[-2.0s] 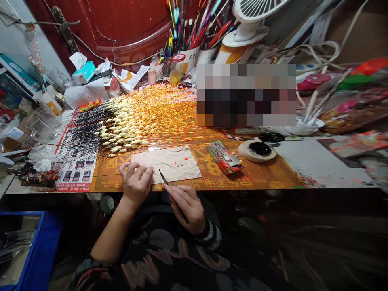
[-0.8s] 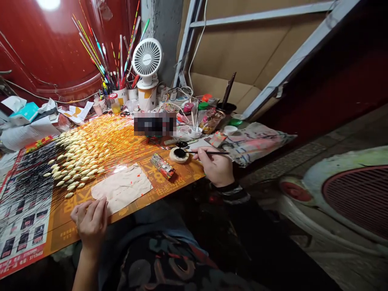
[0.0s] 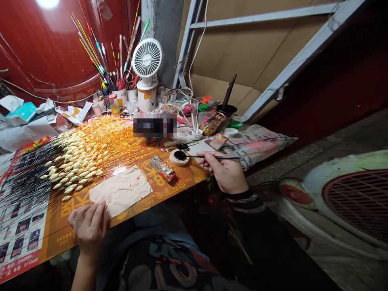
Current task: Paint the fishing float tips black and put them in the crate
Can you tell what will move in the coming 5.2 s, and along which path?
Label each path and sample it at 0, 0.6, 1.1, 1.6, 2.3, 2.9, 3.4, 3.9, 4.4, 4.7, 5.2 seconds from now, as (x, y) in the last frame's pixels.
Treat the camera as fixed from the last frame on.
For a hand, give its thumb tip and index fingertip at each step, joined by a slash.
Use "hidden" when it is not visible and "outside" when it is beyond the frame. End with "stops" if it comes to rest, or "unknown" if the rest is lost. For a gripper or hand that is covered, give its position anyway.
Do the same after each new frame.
thin black paintbrush: (213, 158) (209, 160) (212, 179) (142, 232) (131, 232) (130, 231) (130, 230) (131, 232) stops
right hand: (205, 153)/(197, 155) (200, 158)/(194, 157) (207, 174)/(197, 170) (143, 232)/(132, 227) (132, 233)/(123, 228) (132, 232)/(121, 226) (131, 232)/(121, 227) stops

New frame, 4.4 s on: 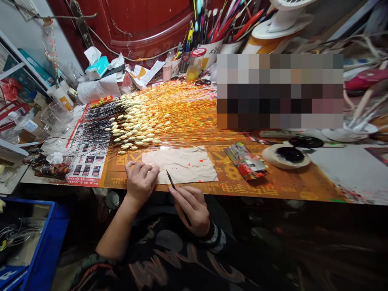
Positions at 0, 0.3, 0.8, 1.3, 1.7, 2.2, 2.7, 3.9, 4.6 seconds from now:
thin black paintbrush: (178, 197) (178, 197) (177, 198) (175, 197) (174, 199) (171, 197) (171, 198) (166, 198) (163, 197)
cream fishing float with thin stem: (143, 167) (143, 168) (143, 168) (142, 168) (140, 168) (139, 169) (137, 169) (136, 169) (134, 171)
left hand: (157, 173)/(159, 168) (157, 172)/(159, 168) (157, 172)/(159, 168) (156, 173)/(158, 168) (154, 173)/(156, 168) (153, 173)/(155, 168) (152, 173)/(154, 168) (149, 174)/(151, 169) (147, 175)/(149, 168)
right hand: (177, 198)/(171, 189) (177, 199)/(172, 188) (176, 199)/(171, 190) (175, 198)/(168, 189) (173, 200)/(168, 192) (171, 199)/(164, 190) (171, 199)/(164, 190) (167, 199)/(159, 190) (164, 199)/(156, 191)

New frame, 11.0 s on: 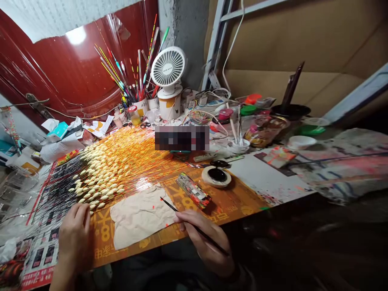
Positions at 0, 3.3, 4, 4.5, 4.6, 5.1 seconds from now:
thin black paintbrush: (193, 225) (189, 218) (188, 212) (190, 212) (195, 217) (272, 206)
left hand: (88, 212)/(91, 206) (62, 262)/(67, 247) (158, 215)/(161, 206) (161, 212)/(163, 204) (160, 212)/(163, 204) (158, 210)/(160, 203)
right hand: (186, 222)/(178, 214) (188, 221)/(181, 206) (185, 215)/(179, 199) (187, 216)/(181, 199) (193, 221)/(186, 204) (257, 201)/(247, 190)

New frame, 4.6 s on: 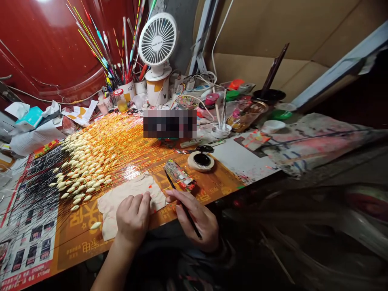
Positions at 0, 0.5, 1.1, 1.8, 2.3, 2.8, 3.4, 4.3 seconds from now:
thin black paintbrush: (182, 203) (250, 186) (235, 159) (248, 171) (251, 166) (231, 203) (204, 210) (202, 210)
right hand: (179, 206)/(174, 191) (238, 182)/(229, 172) (223, 156)/(215, 160) (233, 167)/(225, 164) (238, 160)/(224, 159) (228, 202)/(218, 193) (196, 206)/(194, 200) (195, 207)/(192, 200)

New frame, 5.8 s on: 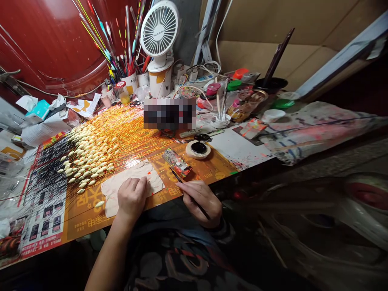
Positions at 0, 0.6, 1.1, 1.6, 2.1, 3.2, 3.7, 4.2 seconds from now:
thin black paintbrush: (189, 193) (188, 195) (185, 195) (183, 200) (179, 199) (176, 204) (171, 205) (173, 209)
right hand: (185, 194)/(180, 185) (184, 195)/(179, 188) (182, 196)/(177, 188) (180, 199)/(175, 192) (177, 200)/(171, 192) (174, 203)/(166, 197) (170, 206)/(162, 197) (171, 207)/(163, 202)

